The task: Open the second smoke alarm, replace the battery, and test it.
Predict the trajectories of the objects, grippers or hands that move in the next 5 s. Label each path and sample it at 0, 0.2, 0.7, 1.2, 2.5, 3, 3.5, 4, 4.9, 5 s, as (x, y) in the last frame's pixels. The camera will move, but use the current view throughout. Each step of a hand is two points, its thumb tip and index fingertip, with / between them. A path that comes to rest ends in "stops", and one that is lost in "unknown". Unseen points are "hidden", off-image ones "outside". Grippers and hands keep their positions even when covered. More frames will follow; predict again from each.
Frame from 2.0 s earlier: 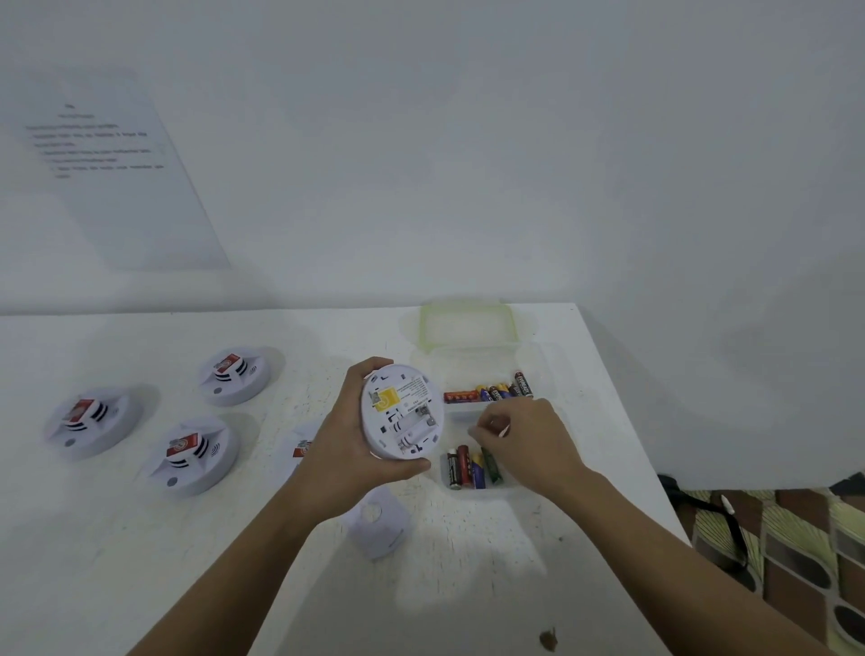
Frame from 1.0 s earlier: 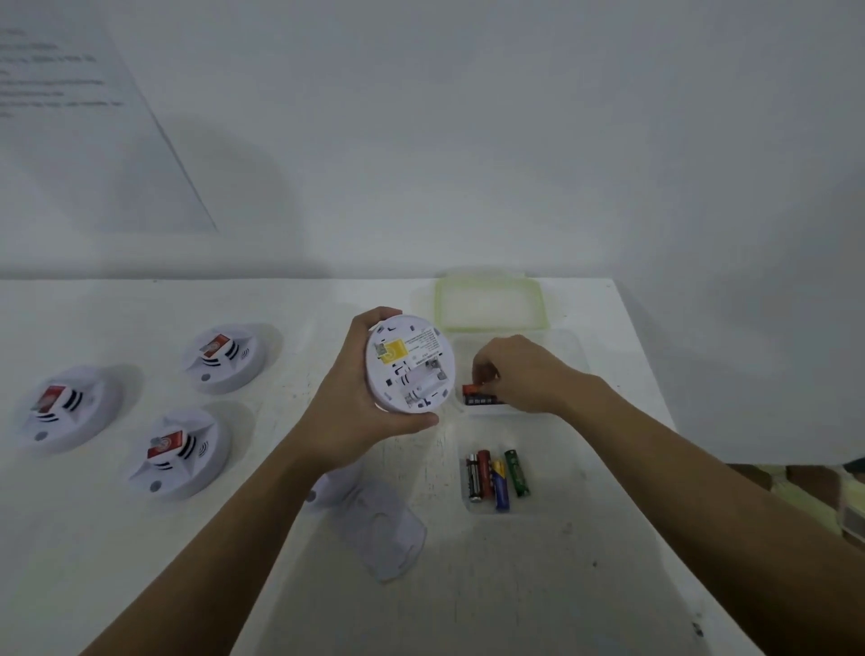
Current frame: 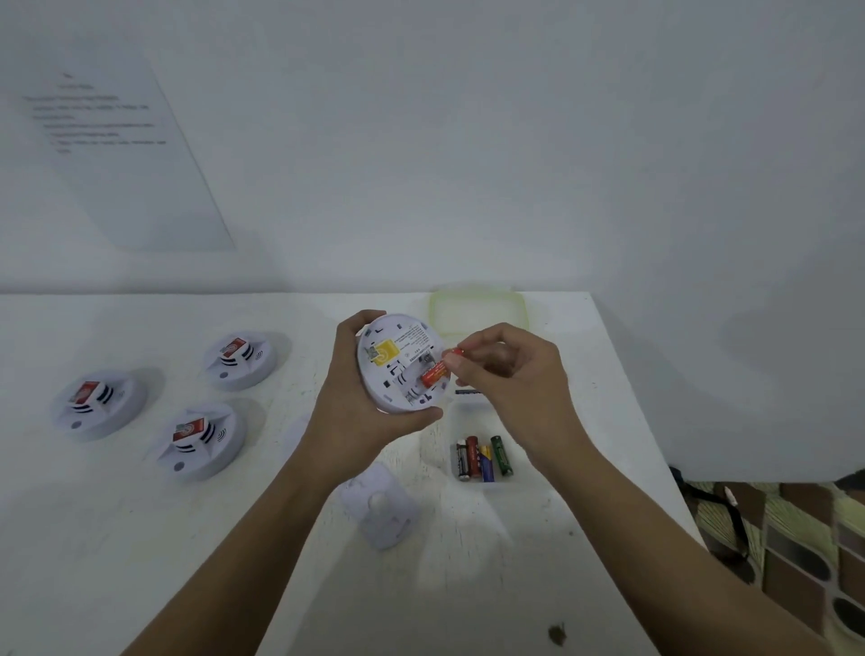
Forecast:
round white smoke alarm: (401, 363) (402, 367) (407, 369) (405, 345) (408, 350) (410, 378) (406, 379) (423, 381) (409, 350) (404, 352)
red-orange AA battery: (441, 369) (427, 387) (426, 394) (421, 366) (425, 370) (426, 406) hidden hidden (427, 367) (422, 369)
dark blue and red AA battery: (468, 391) (468, 391) (468, 391) (468, 391) (465, 327) (424, 391) (414, 401) (432, 401) (418, 357) (411, 359)
left hand: (433, 417)/(393, 331) (439, 422)/(394, 330) (452, 420)/(398, 328) (439, 396)/(395, 309) (443, 400)/(400, 316) (452, 432)/(410, 344) (440, 433)/(413, 345) (449, 437)/(426, 342) (437, 399)/(404, 313) (429, 401)/(397, 318)
right hand: (451, 357)/(461, 353) (436, 370)/(446, 366) (436, 373)/(427, 387) (481, 343)/(478, 352) (468, 337)/(476, 319) (434, 382)/(429, 370) (417, 400)/(411, 388) (426, 411)/(441, 389) (477, 336)/(476, 342) (465, 344)/(459, 350)

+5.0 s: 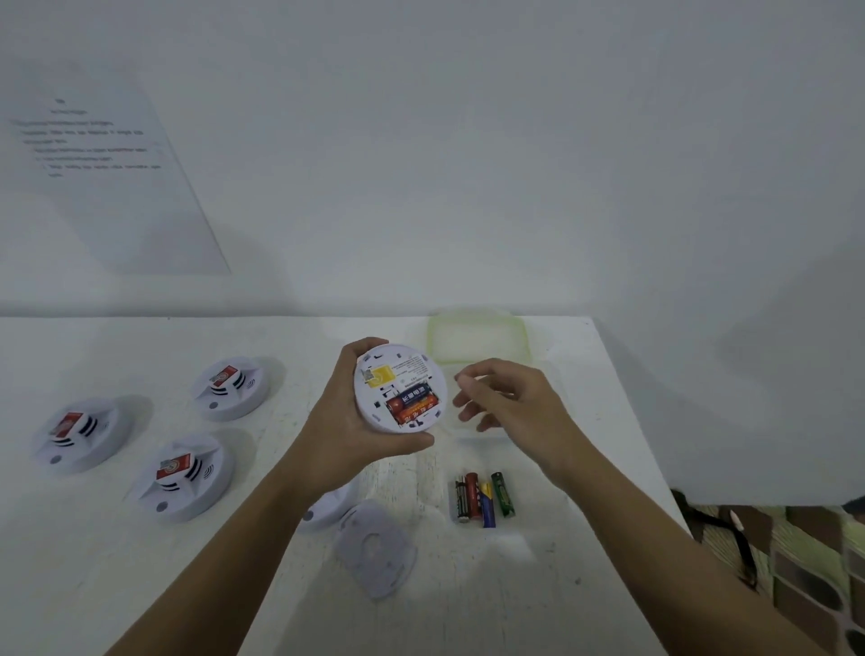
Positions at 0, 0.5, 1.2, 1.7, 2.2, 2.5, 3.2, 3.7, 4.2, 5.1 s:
round white smoke alarm: (400, 388) (287, 461) (270, 490) (296, 458) (339, 429) (350, 423) (354, 420) (352, 417) stops
white plastic alarm back plate: (374, 549) (374, 549) (365, 546) (385, 414) (364, 400) (365, 397) (359, 417) (362, 407) (359, 407) (360, 415)
red-orange AA battery: (419, 407) hidden hidden hidden (357, 458) (365, 453) hidden hidden hidden hidden
dark blue and red AA battery: (408, 396) hidden hidden hidden (337, 449) (347, 447) hidden hidden hidden hidden
left hand: (427, 441)/(394, 352) (319, 511)/(278, 413) (297, 547)/(263, 447) (331, 522)/(294, 415) (380, 486)/(347, 372) (394, 477)/(363, 362) (389, 474)/(361, 370) (390, 477)/(355, 361) (387, 477)/(353, 361) (390, 478)/(364, 361)
right hand: (464, 379)/(458, 384) (372, 485)/(380, 475) (354, 577)/(365, 507) (386, 400)/(375, 405) (353, 419)/(347, 390) (356, 420)/(351, 379) (328, 442)/(352, 395) (343, 432)/(360, 389) (339, 430)/(358, 383) (342, 423)/(364, 365)

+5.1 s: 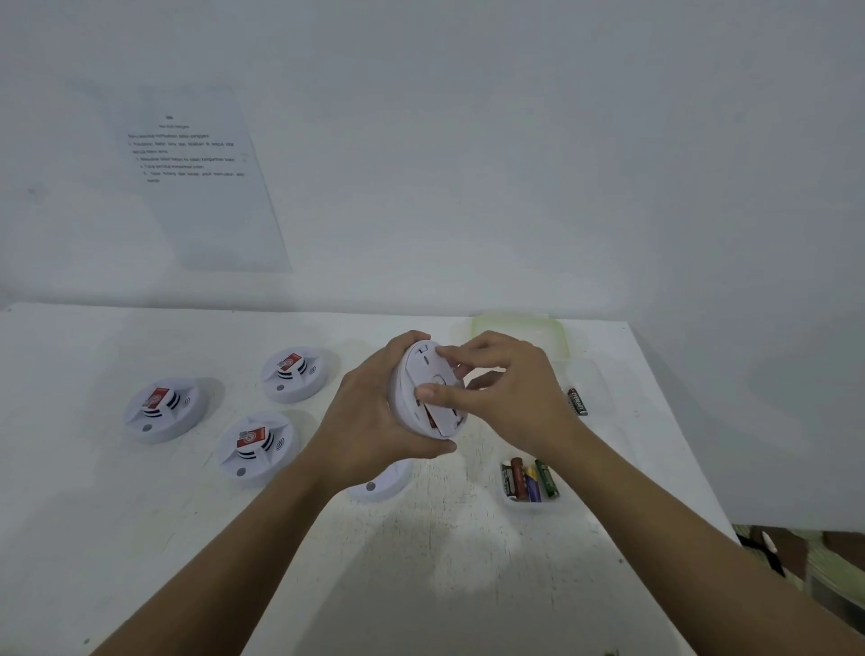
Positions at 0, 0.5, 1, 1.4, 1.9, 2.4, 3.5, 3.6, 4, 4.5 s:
round white smoke alarm: (426, 391) (422, 388) (425, 393) (420, 383) (409, 377) (407, 382) (359, 367) (361, 363) (365, 362) (358, 363)
left hand: (463, 443)/(441, 340) (455, 438)/(433, 340) (459, 441)/(435, 349) (457, 427)/(430, 342) (438, 431)/(406, 322) (435, 438)/(407, 338) (350, 390)/(344, 338) (349, 386)/(346, 339) (354, 381)/(350, 337) (348, 385)/(344, 338)
right hand: (421, 393)/(436, 347) (415, 381)/(438, 359) (405, 370)/(444, 374) (404, 355)/(439, 368) (427, 346)/(418, 344) (439, 357)/(413, 347) (376, 390)/(385, 334) (376, 390)/(385, 341) (368, 395)/(383, 340) (361, 398)/(373, 340)

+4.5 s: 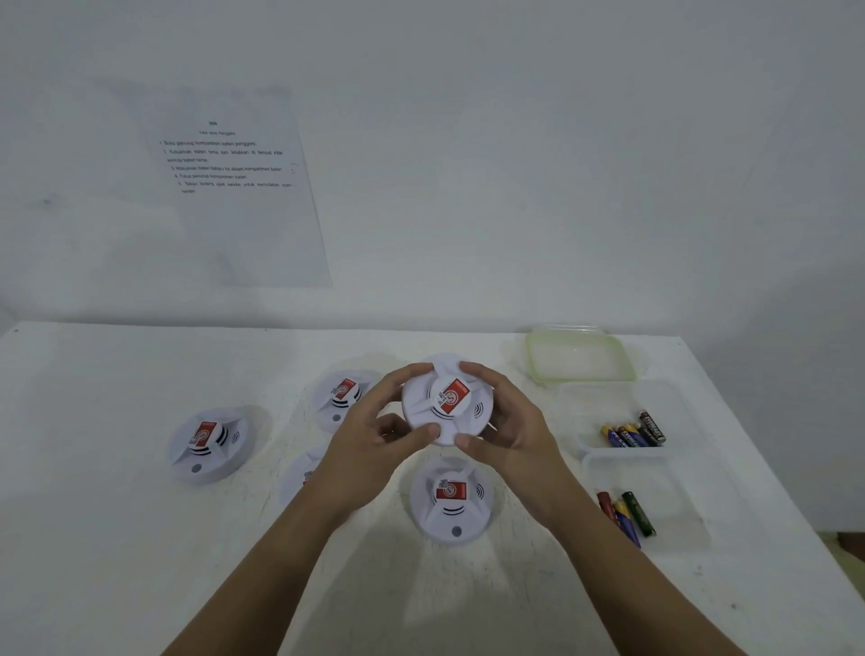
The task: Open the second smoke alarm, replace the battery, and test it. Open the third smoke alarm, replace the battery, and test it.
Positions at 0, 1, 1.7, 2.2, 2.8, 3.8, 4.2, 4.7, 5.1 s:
round white smoke alarm: (305, 480) (305, 480) (305, 480) (305, 480) (305, 480) (305, 480) (305, 480) (305, 480) (329, 490)
left hand: (438, 424)/(431, 371) (446, 425)/(437, 368) (434, 416)/(434, 366) (437, 413)/(436, 367) (444, 416)/(439, 367) (438, 406)/(430, 378) (441, 416)/(432, 389) (354, 426)/(358, 409) (334, 533)/(323, 457)
right hand: (452, 438)/(461, 372) (460, 438)/(468, 373) (468, 432)/(477, 369) (467, 433)/(479, 370) (465, 425)/(477, 368) (452, 407)/(465, 380) (449, 418)/(462, 394) (416, 416)/(411, 397) (331, 523)/(333, 456)

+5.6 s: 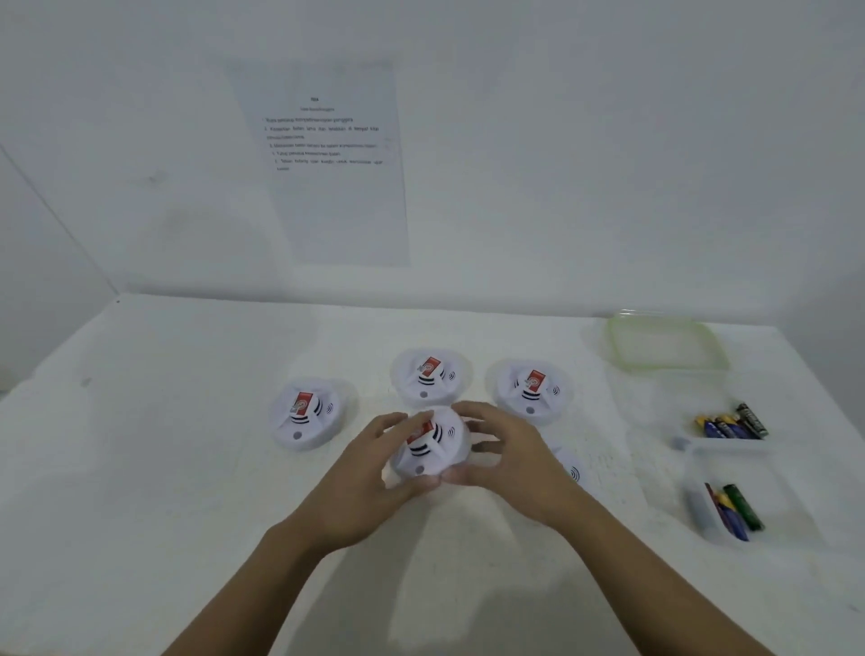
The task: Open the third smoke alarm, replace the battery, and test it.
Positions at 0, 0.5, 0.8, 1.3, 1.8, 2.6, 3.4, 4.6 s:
round white smoke alarm: (428, 444) (570, 398) (656, 407) (685, 421) (669, 421) (665, 416) (649, 483) (585, 502)
white plastic alarm back plate: hidden (566, 392) (642, 399) (668, 409) (656, 410) (657, 406) (677, 435) (627, 588)
blue and yellow AA battery: hidden hidden hidden hidden hidden hidden (675, 504) (611, 515)
dark blue and red AA battery: hidden hidden hidden hidden hidden hidden (659, 493) (592, 507)
left hand: (440, 475)/(436, 415) (534, 392)/(536, 346) (621, 437)/(621, 359) (700, 485)/(661, 362) (697, 482)/(666, 361) (689, 484)/(660, 352) (683, 552)/(641, 424) (611, 574)/(573, 447)
right hand: (440, 474)/(446, 411) (558, 407)/(577, 342) (632, 417)/(662, 364) (680, 433)/(676, 375) (661, 432)/(653, 370) (671, 441)/(658, 360) (692, 471)/(699, 410) (656, 548)/(632, 523)

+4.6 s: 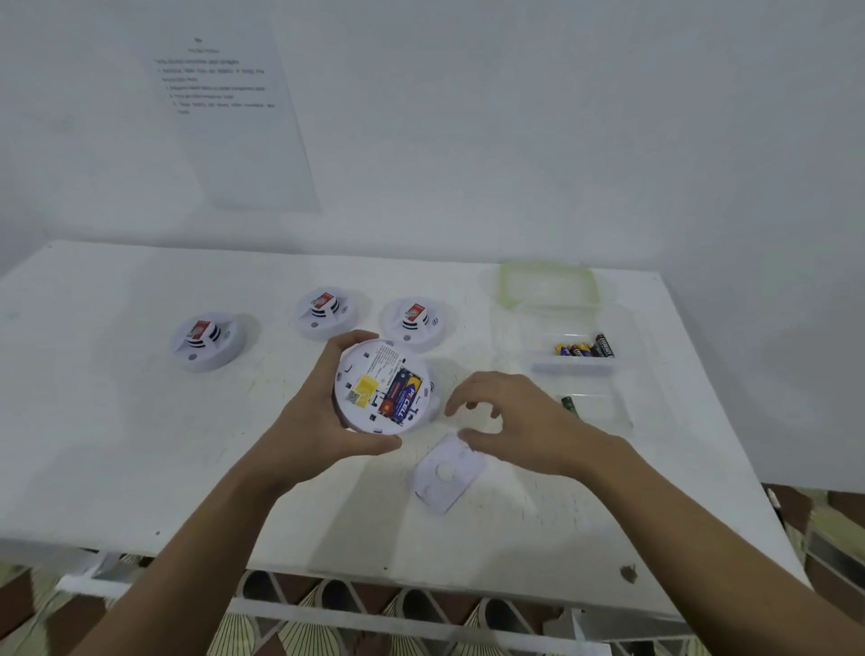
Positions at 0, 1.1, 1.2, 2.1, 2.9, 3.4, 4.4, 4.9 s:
round white smoke alarm: (384, 387) (521, 336) (528, 338) (540, 347) (555, 340) (537, 355) (544, 351) (545, 360)
blue and yellow AA battery: (408, 399) (542, 350) (547, 352) (554, 365) (603, 336) (593, 414) hidden hidden
dark blue and red AA battery: (393, 392) (531, 342) (536, 345) (550, 354) (566, 344) (548, 360) (556, 356) (555, 369)
left hand: (402, 444)/(383, 345) (542, 391)/(525, 296) (548, 390)/(535, 300) (555, 399)/(550, 310) (573, 395)/(559, 299) (553, 409)/(540, 317) (562, 403)/(552, 314) (562, 409)/(559, 329)
right hand: (458, 432)/(443, 413) (536, 361)/(546, 337) (543, 369)/(547, 340) (546, 355)/(567, 351) (609, 327)/(618, 323) (596, 388)/(588, 392) (542, 360)/(558, 345) (553, 382)/(546, 356)

